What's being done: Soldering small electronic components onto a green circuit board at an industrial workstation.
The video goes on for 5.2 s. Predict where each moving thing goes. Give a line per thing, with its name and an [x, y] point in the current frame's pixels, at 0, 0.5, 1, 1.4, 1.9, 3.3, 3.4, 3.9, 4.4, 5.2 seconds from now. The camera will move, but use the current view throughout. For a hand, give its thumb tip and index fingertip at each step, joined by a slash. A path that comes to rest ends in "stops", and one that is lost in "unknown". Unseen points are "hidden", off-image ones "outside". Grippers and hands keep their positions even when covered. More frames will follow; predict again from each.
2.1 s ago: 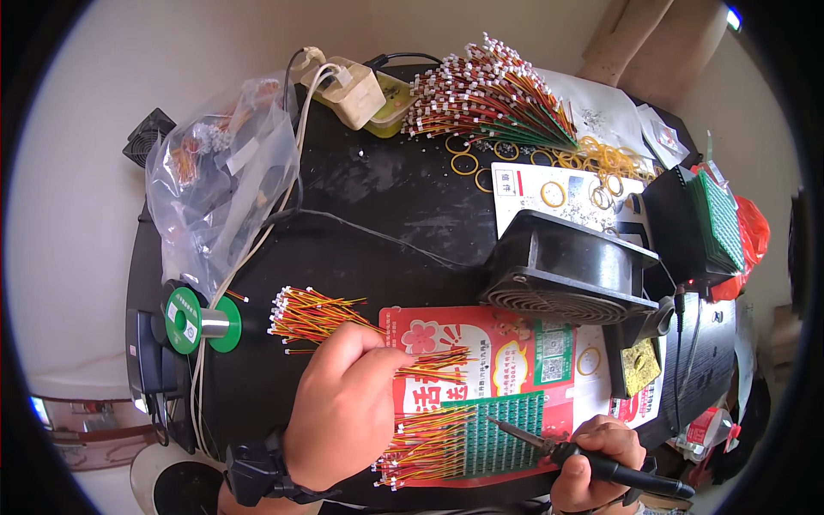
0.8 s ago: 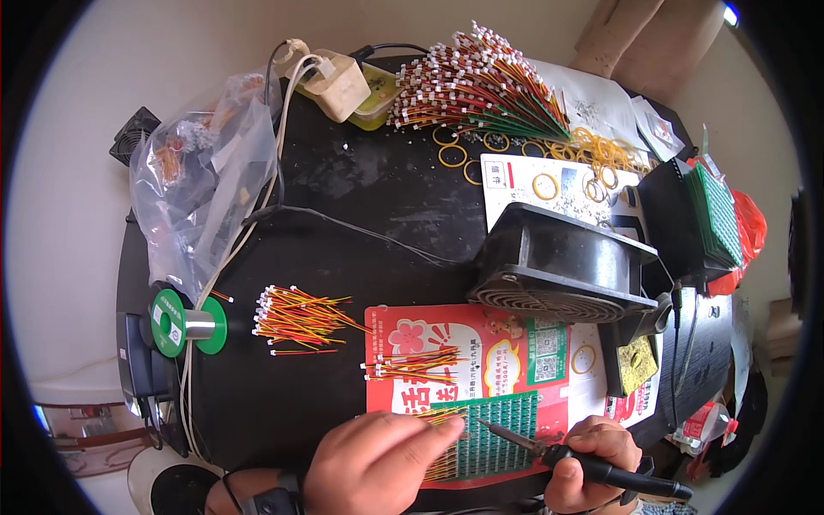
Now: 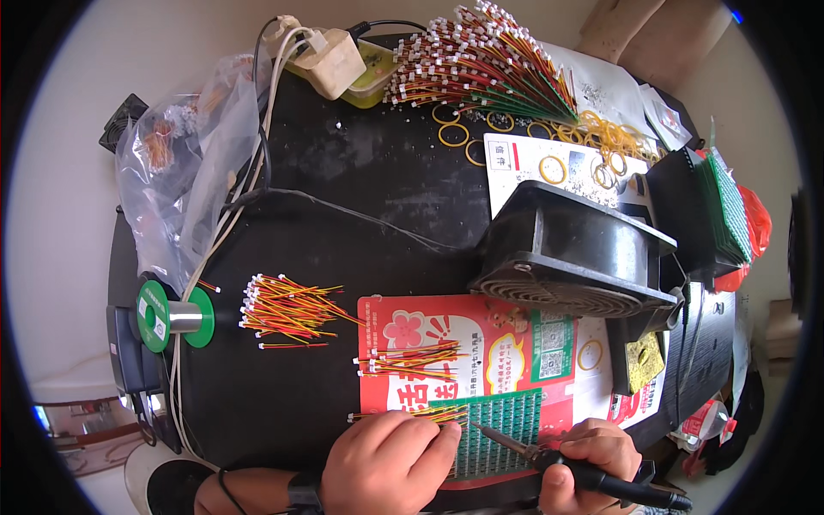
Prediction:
black soldering iron: [572, 467] [567, 466] [568, 466] [572, 468] [567, 468] [568, 467] [566, 469] [566, 469] [577, 472] [603, 468]
left hand: [443, 443]/[455, 433] [439, 444]/[455, 432] [437, 446]/[450, 433] [436, 446]/[449, 432] [443, 449]/[451, 435] [443, 450]/[451, 434] [440, 449]/[449, 435] [438, 449]/[450, 434] [442, 446]/[451, 431] [376, 372]/[392, 358]
right hand: [546, 470]/[572, 447] [541, 469]/[568, 447] [537, 470]/[567, 446] [549, 472]/[573, 445] [545, 471]/[567, 448] [548, 473]/[572, 447] [545, 472]/[568, 449] [543, 469]/[568, 449] [559, 476]/[580, 447] [603, 489]/[619, 448]

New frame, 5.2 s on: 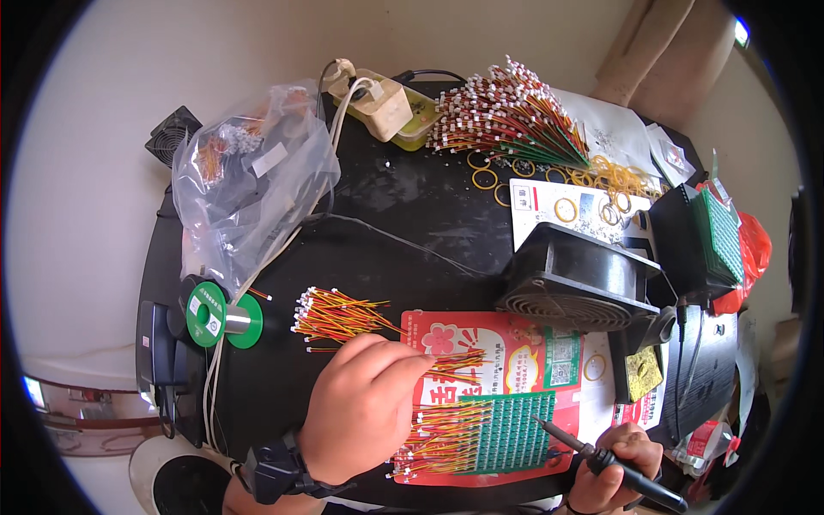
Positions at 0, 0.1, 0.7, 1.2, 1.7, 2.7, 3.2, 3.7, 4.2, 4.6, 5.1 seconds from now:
black soldering iron: [605, 461] [601, 461] [598, 465] [592, 464] [577, 468] stops
red-yellow wire with white connector: [439, 359] [432, 360] [427, 386] [436, 442] [494, 445] [477, 422] [477, 423] stops
left hand: [411, 375]/[426, 362] [406, 376]/[422, 364] [406, 396]/[412, 387] [464, 449]/[469, 438] [472, 452]/[485, 442] [469, 442]/[475, 434] [466, 442]/[474, 430] stops
right hand: [605, 479]/[619, 445] [601, 476]/[616, 441] [590, 472]/[609, 444] [578, 472]/[596, 445] [562, 474]/[582, 450] [548, 472]/[574, 447] [547, 472]/[573, 448] [557, 469]/[578, 447] [549, 470]/[574, 449] [559, 471]/[580, 448] [553, 470]/[573, 448]

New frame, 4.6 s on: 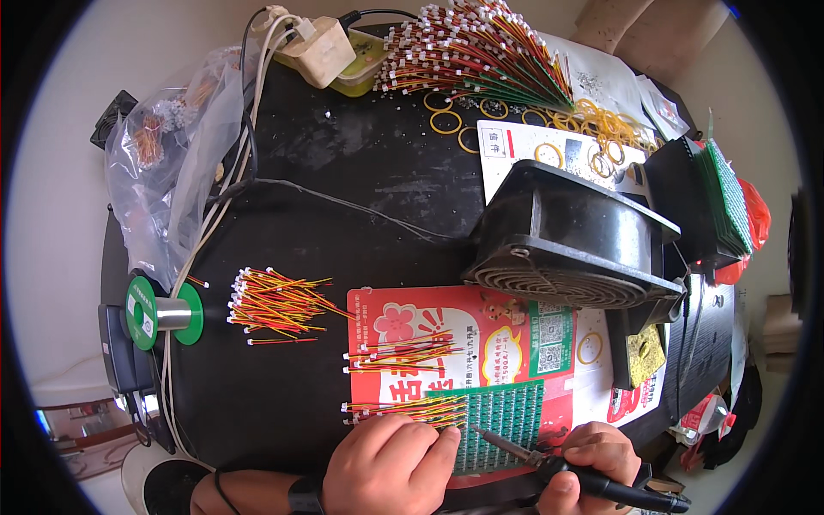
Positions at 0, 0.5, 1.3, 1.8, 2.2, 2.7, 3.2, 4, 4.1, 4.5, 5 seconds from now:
red-yellow wire with white connector: hidden hidden hidden [413, 349] [399, 348] [398, 371] [418, 419] [464, 457] [456, 449] [449, 423] [449, 420]
left hand: [441, 449]/[450, 438] [437, 448]/[448, 435] [446, 447]/[458, 433] [379, 367]/[395, 354] [380, 366]/[388, 354] [373, 382]/[394, 361] [423, 438]/[426, 433] [441, 454]/[452, 446] [442, 446]/[455, 439] stops
right hand: [551, 481]/[576, 452] [544, 480]/[567, 453] [572, 486]/[591, 451] [579, 472]/[591, 443] [576, 473]/[592, 445] [576, 473]/[592, 445] [573, 481]/[594, 445] [562, 478]/[586, 449] [562, 478]/[585, 447] [552, 474]/[575, 448] [540, 474]/[569, 448]

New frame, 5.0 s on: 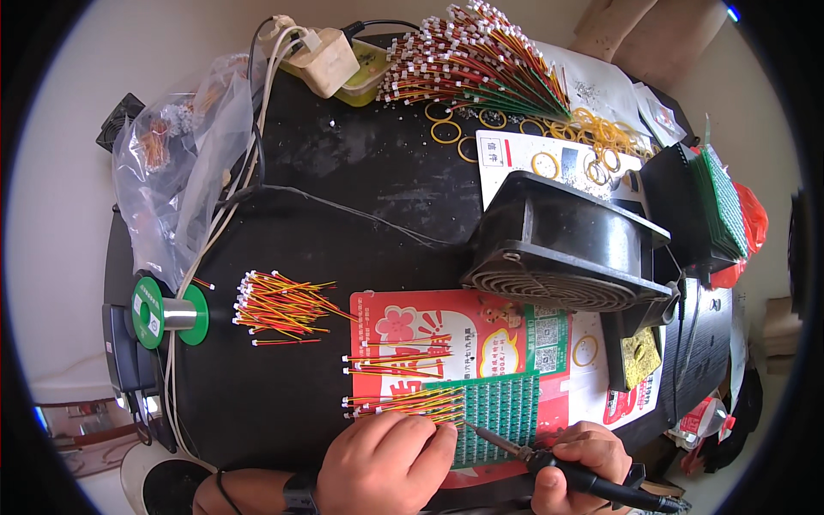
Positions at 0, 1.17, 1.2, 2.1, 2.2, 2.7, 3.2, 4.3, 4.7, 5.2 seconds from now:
red-yellow wire with white connector: hidden hidden hidden hidden hidden hidden hidden [375, 343] [446, 458] [466, 465]
left hand: [438, 445]/[452, 434] [443, 451]/[449, 439] [443, 450]/[450, 439] [439, 447]/[444, 440] [439, 448]/[445, 441] [441, 446]/[445, 436] [439, 444]/[444, 431] [356, 350]/[369, 336] [438, 452]/[449, 442] [449, 464]/[463, 454]
right hand: [536, 473]/[565, 448] [538, 476]/[566, 450] [538, 475]/[566, 450] [543, 474]/[565, 451] [541, 473]/[566, 450] [541, 476]/[565, 452] [558, 480]/[577, 450] [565, 474]/[585, 445] [559, 474]/[580, 447] [557, 476]/[578, 448]

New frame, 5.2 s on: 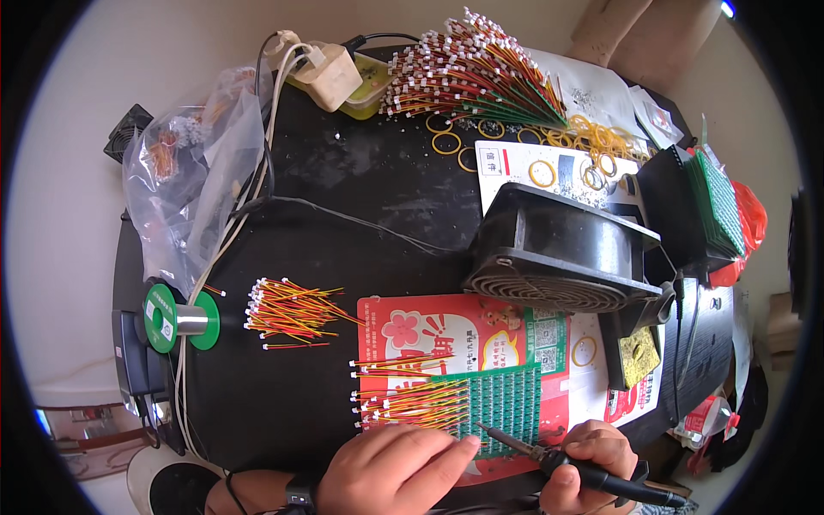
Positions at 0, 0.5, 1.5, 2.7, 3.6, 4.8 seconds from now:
red-yellow wire with white connector: [469, 461] [453, 426] stops
left hand: [452, 461]/[465, 450] [441, 445]/[447, 435] stops

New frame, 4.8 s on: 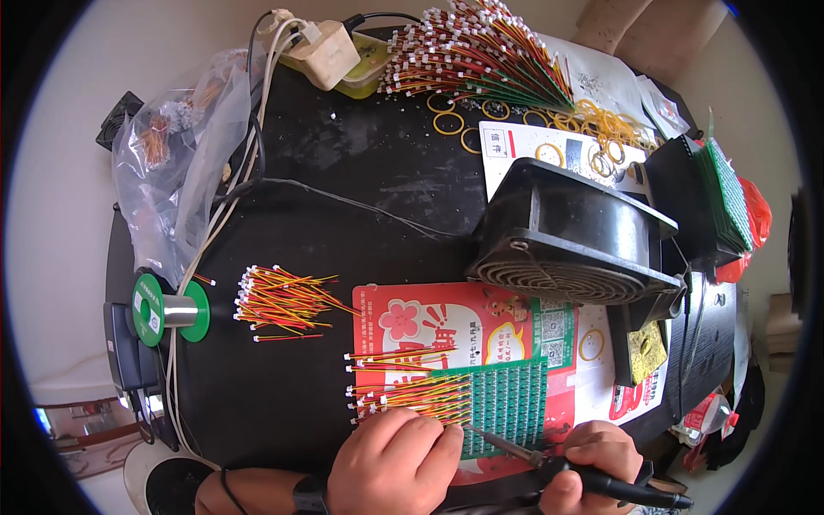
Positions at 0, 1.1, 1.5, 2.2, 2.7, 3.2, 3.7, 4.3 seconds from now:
red-yellow wire with white connector: hidden [383, 346] [416, 454] [469, 467] [454, 432] [455, 426] [455, 424] [455, 432]
left hand: [438, 445]/[452, 434] [343, 361]/[358, 349] [391, 426]/[411, 425] [452, 464]/[470, 456] [448, 447]/[458, 439] [446, 447]/[453, 439] [445, 446]/[454, 436] [448, 454]/[451, 443]

